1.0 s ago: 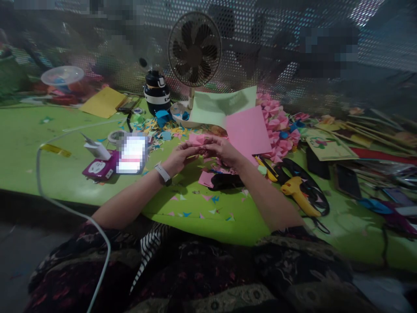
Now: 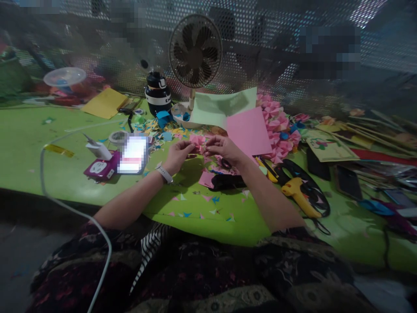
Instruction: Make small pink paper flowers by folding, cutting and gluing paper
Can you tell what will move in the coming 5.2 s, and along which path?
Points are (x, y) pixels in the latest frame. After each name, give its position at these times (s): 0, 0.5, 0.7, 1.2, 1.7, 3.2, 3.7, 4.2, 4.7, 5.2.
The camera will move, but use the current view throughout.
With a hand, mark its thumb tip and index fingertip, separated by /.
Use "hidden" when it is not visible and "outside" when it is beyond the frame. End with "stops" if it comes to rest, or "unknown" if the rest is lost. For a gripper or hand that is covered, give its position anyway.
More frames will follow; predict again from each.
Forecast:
left hand: (199, 143)/(195, 146) (203, 149)/(200, 151) (204, 149)/(200, 151) (205, 150)/(200, 152) (205, 152)/(199, 153) (204, 151)/(199, 153) (204, 151)/(200, 153) (205, 152)/(200, 153) (205, 153)/(200, 154) (204, 148)/(199, 150)

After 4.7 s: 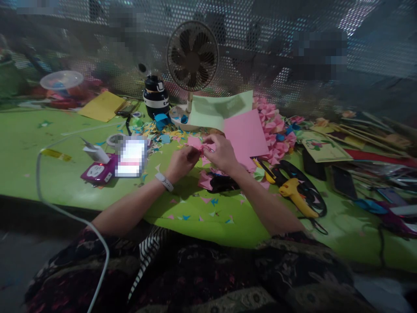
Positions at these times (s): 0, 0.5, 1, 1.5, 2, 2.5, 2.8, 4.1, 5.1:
pink paper flower: (202, 150) (200, 148) (200, 149) (200, 150) (200, 150) (200, 150) (200, 149) (198, 146) (200, 141)
left hand: (203, 155)/(198, 156) (202, 150)/(197, 152) (201, 151)/(197, 154) (201, 151)/(197, 154) (202, 152)/(197, 155) (202, 152)/(197, 156) (202, 152)/(197, 155) (200, 154)/(199, 156) (195, 148)/(198, 143)

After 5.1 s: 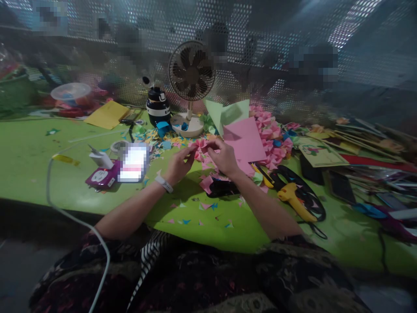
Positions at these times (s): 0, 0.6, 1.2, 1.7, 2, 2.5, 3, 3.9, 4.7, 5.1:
pink paper flower: (200, 147) (198, 150) (204, 145) (284, 133) (279, 133) hidden hidden hidden hidden hidden
pink paper flower: hidden hidden hidden hidden hidden hidden hidden (195, 146) (192, 162) (190, 176)
left hand: (195, 154)/(198, 149) (196, 151)/(193, 155) (193, 149)/(191, 152) (199, 156)/(196, 157) (199, 156)/(196, 158) (197, 156)/(196, 157) (186, 154)/(191, 151) (191, 147)/(189, 147) (192, 159)/(190, 162) (190, 169)/(190, 174)
right hand: (209, 149)/(204, 147) (207, 150)/(203, 149) (214, 147)/(209, 147) (281, 135)/(278, 134) (281, 140)/(277, 139) (278, 141)/(275, 140) (216, 149)/(215, 148) (204, 151)/(199, 153) (209, 149)/(208, 152) (209, 156)/(207, 157)

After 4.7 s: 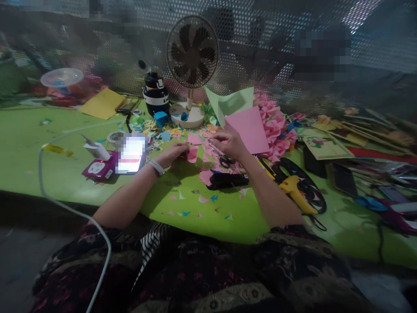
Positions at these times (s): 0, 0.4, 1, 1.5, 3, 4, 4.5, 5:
pink paper flower: (192, 154) (190, 168) (191, 169) (191, 169) (191, 169) (191, 169) (192, 169) (191, 165)
left hand: (192, 151)/(189, 154) (190, 161)/(190, 166) unknown
right hand: (209, 140)/(208, 143) (209, 148)/(207, 149) (188, 142)/(186, 142) (193, 140)/(199, 139) (200, 148)/(202, 145) (200, 152)/(200, 153) (204, 158)/(206, 158) (226, 161)/(224, 158)

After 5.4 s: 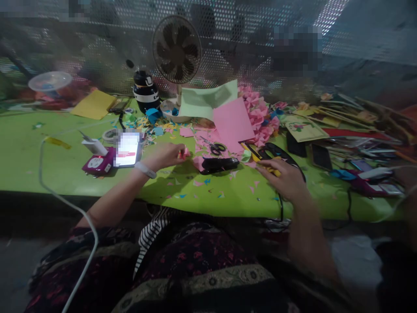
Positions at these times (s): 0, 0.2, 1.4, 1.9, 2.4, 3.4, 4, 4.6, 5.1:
pink paper flower: (184, 154) (185, 152) (184, 149) (191, 132) (197, 142) (199, 147) (189, 136) (188, 132) (188, 132)
yellow hot glue gun: (272, 170) (279, 169) (290, 163) (265, 128) (215, 129) (221, 128) (223, 131) (211, 141) (210, 141)
left hand: (185, 158)/(182, 155) (186, 160)/(180, 159) (183, 152)/(179, 154) (188, 136)/(188, 138) (199, 144)/(195, 148) (204, 152)/(195, 149) (198, 141)/(189, 141) (192, 136)/(186, 138) (193, 138)/(187, 138)
right hand: (259, 167)/(258, 165) (287, 174)/(286, 172) (282, 171)/(294, 166) (246, 138)/(250, 136) (203, 145)/(208, 130) (210, 143)/(216, 139) (213, 143)/(217, 139) (205, 152)/(208, 151) (205, 150)/(208, 152)

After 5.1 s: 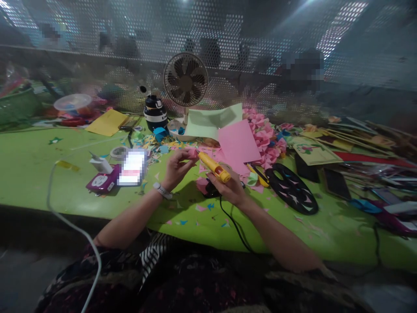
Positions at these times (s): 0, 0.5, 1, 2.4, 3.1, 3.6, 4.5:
yellow hot glue gun: (214, 167) (214, 167) (213, 167) (214, 167) (217, 166) (275, 157) (309, 208)
left hand: (196, 160)/(191, 159) (197, 159)/(192, 159) (196, 158)/(192, 159) (196, 159)/(192, 161) (198, 162)/(194, 161) (197, 158)/(191, 160) (190, 153)/(187, 154)
right hand: (209, 174)/(212, 175) (207, 173)/(211, 174) (207, 174)/(211, 173) (207, 174)/(211, 173) (210, 171)/(212, 170) (260, 163)/(267, 162) (244, 170)/(242, 171)

